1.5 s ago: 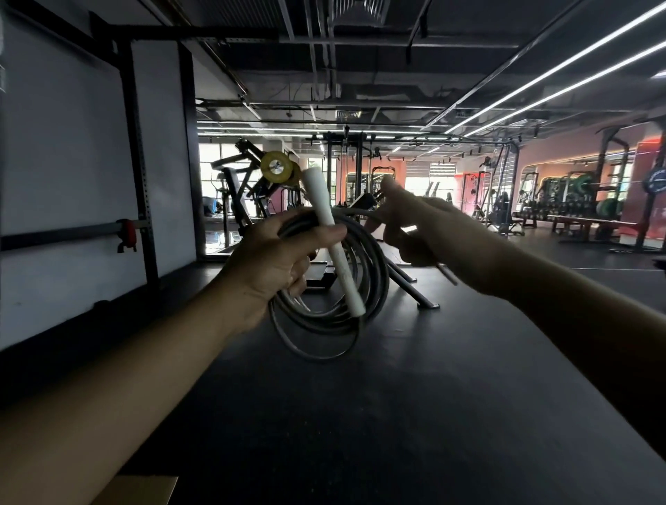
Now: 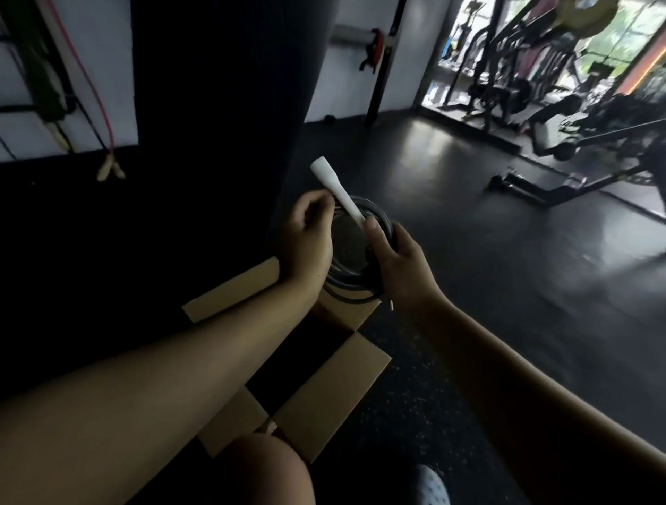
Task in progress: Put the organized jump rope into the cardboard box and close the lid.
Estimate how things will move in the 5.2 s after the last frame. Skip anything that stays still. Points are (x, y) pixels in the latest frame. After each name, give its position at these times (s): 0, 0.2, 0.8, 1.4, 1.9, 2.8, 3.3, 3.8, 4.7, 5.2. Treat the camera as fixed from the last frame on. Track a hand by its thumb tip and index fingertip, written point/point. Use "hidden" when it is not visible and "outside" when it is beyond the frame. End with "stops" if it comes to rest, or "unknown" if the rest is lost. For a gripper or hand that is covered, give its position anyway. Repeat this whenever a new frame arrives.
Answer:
coiled jump rope with white handle: (354, 239) (324, 263) (280, 335) (278, 348) (295, 334) stops
brown cardboard box: (291, 359) (291, 359) (291, 359) (291, 359) (291, 359) (288, 349) (295, 344) (288, 350) (290, 346) (296, 352)
left hand: (326, 202)/(330, 195) (298, 240)/(305, 231) (262, 331)/(264, 324) (265, 344)/(262, 343) (251, 304)/(238, 307) (200, 364)/(160, 387) (264, 319)/(256, 319) (285, 357)/(264, 332) (262, 298)/(243, 275) (259, 290)/(236, 270)
right hand: (366, 220)/(357, 231) (331, 248)/(327, 260) (286, 326)/(283, 324) (279, 344)/(275, 344) (294, 304)/(293, 300) (324, 289)/(332, 271) (301, 300)/(303, 271) (285, 343)/(287, 325) (302, 371)/(293, 340) unknown

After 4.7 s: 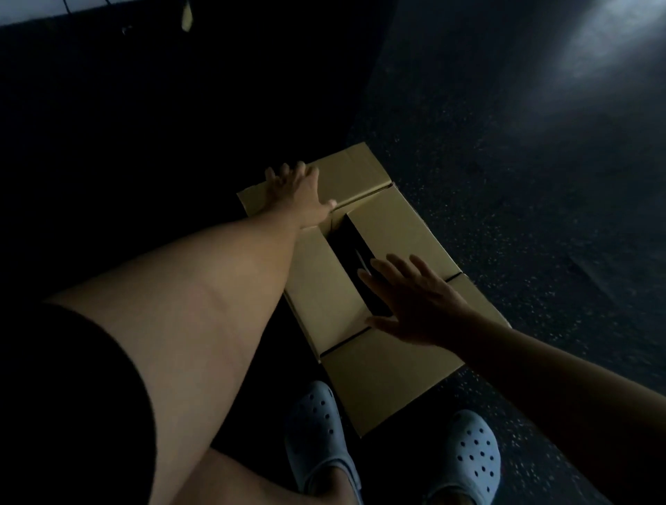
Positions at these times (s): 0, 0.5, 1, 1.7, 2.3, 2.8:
left hand: (332, 200)/(311, 162) (333, 187)/(306, 155) (349, 180)/(337, 162) (355, 271)/(350, 260) (357, 271)/(351, 260) (360, 256)/(352, 248)

